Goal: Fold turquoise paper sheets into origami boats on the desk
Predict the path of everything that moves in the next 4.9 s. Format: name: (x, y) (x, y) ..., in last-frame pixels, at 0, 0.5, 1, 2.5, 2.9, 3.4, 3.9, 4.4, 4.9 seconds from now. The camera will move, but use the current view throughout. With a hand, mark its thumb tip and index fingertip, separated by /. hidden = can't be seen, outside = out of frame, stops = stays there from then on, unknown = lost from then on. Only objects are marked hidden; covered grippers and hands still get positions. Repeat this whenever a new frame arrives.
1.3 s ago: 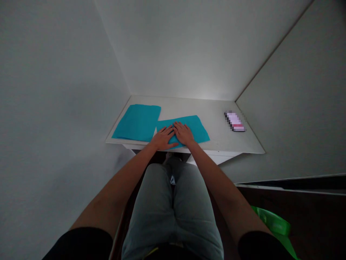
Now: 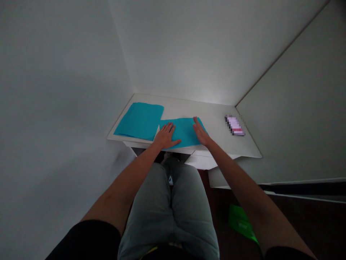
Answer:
turquoise paper sheet: (183, 132) (185, 132) (183, 133) (189, 131) (189, 131) (187, 131) (188, 130) (188, 139) (145, 104)
left hand: (180, 140)/(175, 126) (181, 142)/(174, 126) (181, 140)/(174, 126) (186, 129)/(180, 120) (182, 127)/(173, 118) (175, 129)/(169, 119) (172, 135)/(176, 129) (172, 137)/(173, 135) (142, 117)/(152, 111)
right hand: (193, 124)/(193, 117) (182, 116)/(177, 112) (192, 121)/(190, 119) (187, 125)/(190, 120) (194, 127)/(199, 120) (200, 131)/(205, 123) (200, 130)/(204, 124) (221, 125)/(213, 123) (217, 125)/(209, 126)

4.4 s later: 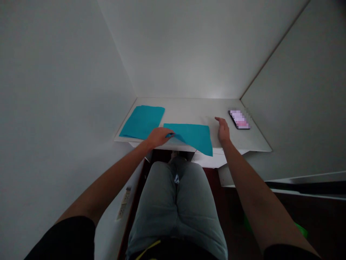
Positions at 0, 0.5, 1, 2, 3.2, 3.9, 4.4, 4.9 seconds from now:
turquoise paper sheet: (189, 136) (143, 106) (141, 120) (193, 125) (187, 138) (191, 123) (187, 130) (188, 137)
left hand: (172, 135)/(174, 134) (141, 118)/(150, 112) (147, 136)/(148, 129) (214, 148)/(208, 136) (170, 148)/(176, 136) (173, 122)/(169, 125) (172, 129)/(171, 131) (170, 129)/(173, 128)
right hand: (222, 119)/(214, 118) (217, 120)/(210, 122) (214, 121)/(208, 124) (206, 123)/(206, 119) (204, 160)/(199, 136) (208, 124)/(203, 124) (201, 130)/(201, 130) (202, 130)/(200, 129)

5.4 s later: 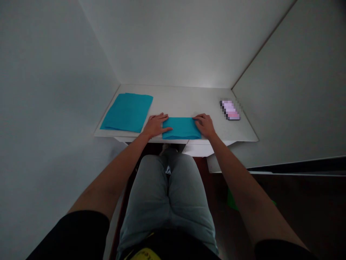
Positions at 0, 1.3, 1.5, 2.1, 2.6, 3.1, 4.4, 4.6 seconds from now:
turquoise paper sheet: (182, 128) (176, 123) (176, 123) (178, 123) (180, 123) (177, 122) (179, 123) (180, 123)
left hand: (171, 128)/(170, 117) (173, 132)/(171, 116) (173, 132)/(171, 116) (189, 121)/(188, 113) (180, 121)/(174, 110) (170, 124)/(161, 111) (170, 124)/(170, 117) (175, 132)/(178, 122)
right hand: (196, 120)/(192, 119) (175, 121)/(175, 113) (181, 122)/(182, 112) (184, 121)/(183, 113) (183, 121)/(183, 113) (184, 120)/(191, 110) stops

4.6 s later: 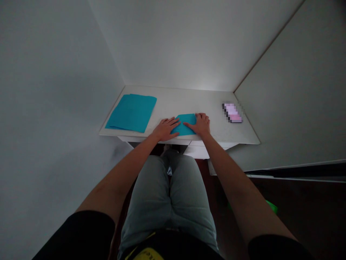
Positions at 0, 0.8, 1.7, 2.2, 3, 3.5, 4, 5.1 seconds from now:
turquoise paper sheet: (183, 124) (183, 125) (184, 127) (181, 127) (183, 127) (182, 128) (182, 131) (188, 130)
left hand: (177, 133)/(181, 123) (179, 134)/(182, 123) (179, 135)/(183, 124) (179, 135)/(182, 123) (178, 133)/(180, 127) (176, 136)/(176, 129) (172, 129)/(173, 121) (171, 127)/(176, 125)
right hand: (184, 121)/(194, 115) (185, 120)/(193, 117) (186, 121)/(188, 120) (184, 127)/(181, 123) (187, 139)/(190, 126) (191, 137)/(191, 132) (197, 130)/(196, 122) (190, 141)/(191, 128)

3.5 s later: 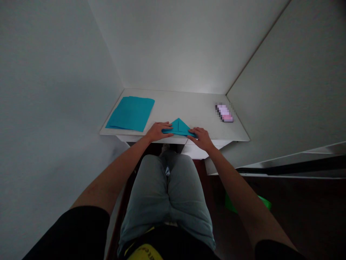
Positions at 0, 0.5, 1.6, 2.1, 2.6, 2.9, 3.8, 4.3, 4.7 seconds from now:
turquoise paper sheet: (179, 128) (179, 130) (184, 129) (189, 126) (181, 127) (178, 127) (183, 136) stops
left hand: (173, 135)/(173, 129) (169, 128)/(171, 121) (168, 127)/(173, 125) (168, 123)/(171, 122) (171, 126)/(169, 115) (170, 127)/(168, 117) (169, 134)/(171, 133) (170, 131)/(168, 124) (170, 131)/(169, 125)
right hand: (187, 136)/(187, 131) (193, 129)/(192, 121) (186, 139)/(187, 128) (195, 129)/(194, 130) (186, 123)/(185, 119) (183, 125)/(182, 119) (196, 137)/(193, 136) (193, 133)/(193, 124) (193, 133)/(193, 125)

